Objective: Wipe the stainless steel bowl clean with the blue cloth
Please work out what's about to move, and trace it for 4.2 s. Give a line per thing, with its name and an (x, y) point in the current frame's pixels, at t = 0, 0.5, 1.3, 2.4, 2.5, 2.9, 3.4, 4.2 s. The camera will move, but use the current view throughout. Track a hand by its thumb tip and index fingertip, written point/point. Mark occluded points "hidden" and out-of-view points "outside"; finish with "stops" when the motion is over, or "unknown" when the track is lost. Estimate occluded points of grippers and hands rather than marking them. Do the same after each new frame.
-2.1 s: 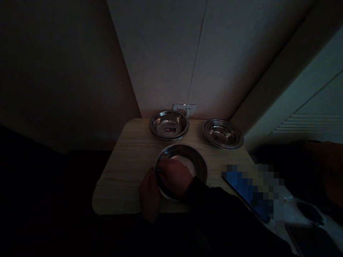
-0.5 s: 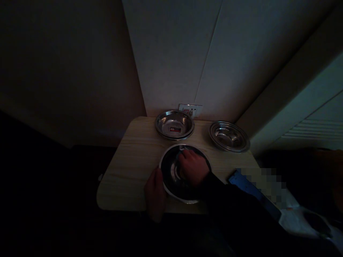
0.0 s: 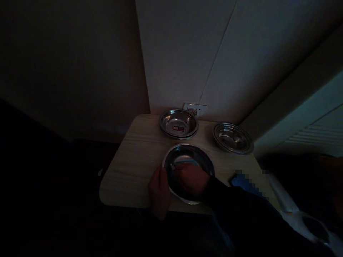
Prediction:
blue cloth: (180, 165) (178, 170) (183, 158) (171, 172) (170, 166) (169, 156) (171, 168) (169, 162)
right hand: (177, 176)/(173, 178) (180, 180)/(177, 181) (175, 171)/(174, 172) (169, 170)/(167, 172) (170, 168)/(167, 169) (169, 161)/(165, 160) (169, 169)/(166, 169) (168, 166)/(165, 166)

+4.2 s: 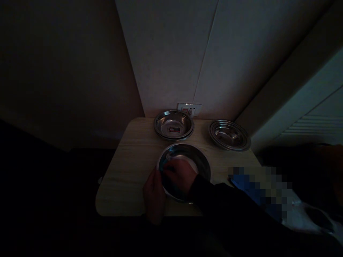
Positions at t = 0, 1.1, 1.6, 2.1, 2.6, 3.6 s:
blue cloth: (166, 165) (164, 168) (165, 172) (165, 172) (168, 152) (177, 158)
left hand: (158, 170)/(162, 166) (158, 169)/(163, 166) (158, 170)/(163, 168) (154, 169)/(165, 172) (153, 168)/(165, 173) (156, 170)/(162, 164)
right hand: (165, 169)/(162, 170) (166, 169)/(164, 172) (164, 173)/(160, 176) (164, 172)/(159, 173) (162, 166)/(159, 170) (175, 171)/(170, 166)

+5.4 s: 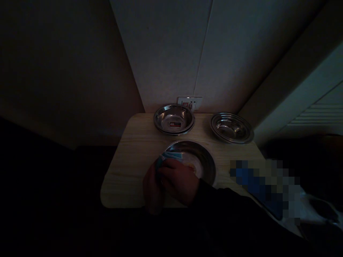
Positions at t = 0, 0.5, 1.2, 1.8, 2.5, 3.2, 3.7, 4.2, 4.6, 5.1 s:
blue cloth: (168, 158) (176, 175) (189, 150) (185, 151) (183, 155) (182, 157) (185, 159) (177, 160) (179, 171) (172, 163)
right hand: (161, 177)/(156, 177) (180, 201)/(178, 199) (200, 154)/(196, 148) (176, 167)/(176, 169) (176, 176)/(176, 177) (175, 177)/(175, 179) (189, 164)/(185, 163) (169, 172)/(164, 170) (177, 189)/(170, 190) (167, 179)/(160, 178)

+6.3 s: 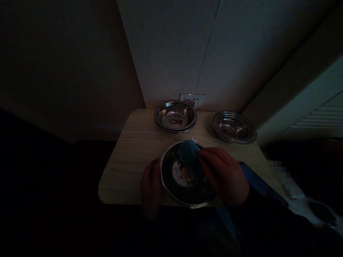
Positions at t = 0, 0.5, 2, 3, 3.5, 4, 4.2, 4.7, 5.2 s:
blue cloth: (189, 155) (181, 166) (168, 181) (165, 175) (170, 165) (175, 181) (167, 176) (178, 171) (167, 168)
right hand: (201, 161)/(193, 153) (190, 171)/(184, 162) (173, 188)/(167, 188) (170, 179)/(166, 179) (172, 167)/(167, 164) (182, 194)/(172, 193) (173, 181)/(166, 178) (184, 174)/(177, 168) (171, 173)/(165, 168)

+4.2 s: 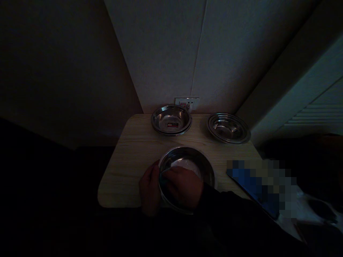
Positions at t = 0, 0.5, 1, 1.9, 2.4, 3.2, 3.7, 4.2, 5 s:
blue cloth: (163, 178) (174, 173) (163, 170) (169, 184) (168, 183) (182, 192) (173, 185) (172, 179) (175, 183)
large stainless steel bowl: (186, 179) (188, 178) (186, 177) (188, 182) (189, 182) (189, 181) (192, 186) (188, 182) (189, 182)
left hand: (157, 165)/(161, 161) (154, 165)/(159, 161) (156, 168)/(161, 165) (158, 167)/(165, 165) (158, 167)/(164, 165) (160, 164)/(165, 163) (158, 169)/(164, 168) (158, 169)/(162, 165) (157, 169)/(162, 166)
right hand: (169, 183)/(163, 180) (180, 175)/(173, 170) (167, 175)/(161, 170) (172, 199)/(168, 197) (169, 202)/(168, 200) (185, 211)/(185, 210) (171, 203)/(172, 204) (171, 189)/(171, 190) (177, 199)/(173, 201)

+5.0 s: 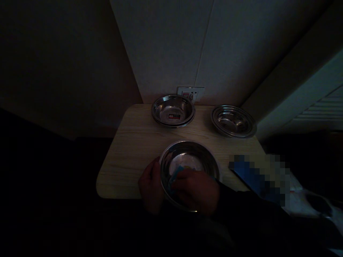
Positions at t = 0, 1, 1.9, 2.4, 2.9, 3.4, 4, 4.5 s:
blue cloth: (175, 176) (174, 175) (173, 174) (176, 177) (175, 174) (172, 173) (172, 175) (167, 170)
right hand: (177, 192)/(173, 194) (173, 191)/(168, 191) (174, 189)/(169, 189) (176, 193)/(171, 195) (175, 190)/(172, 193) (173, 187)/(169, 189) (174, 186)/(168, 188) (169, 170)/(165, 169)

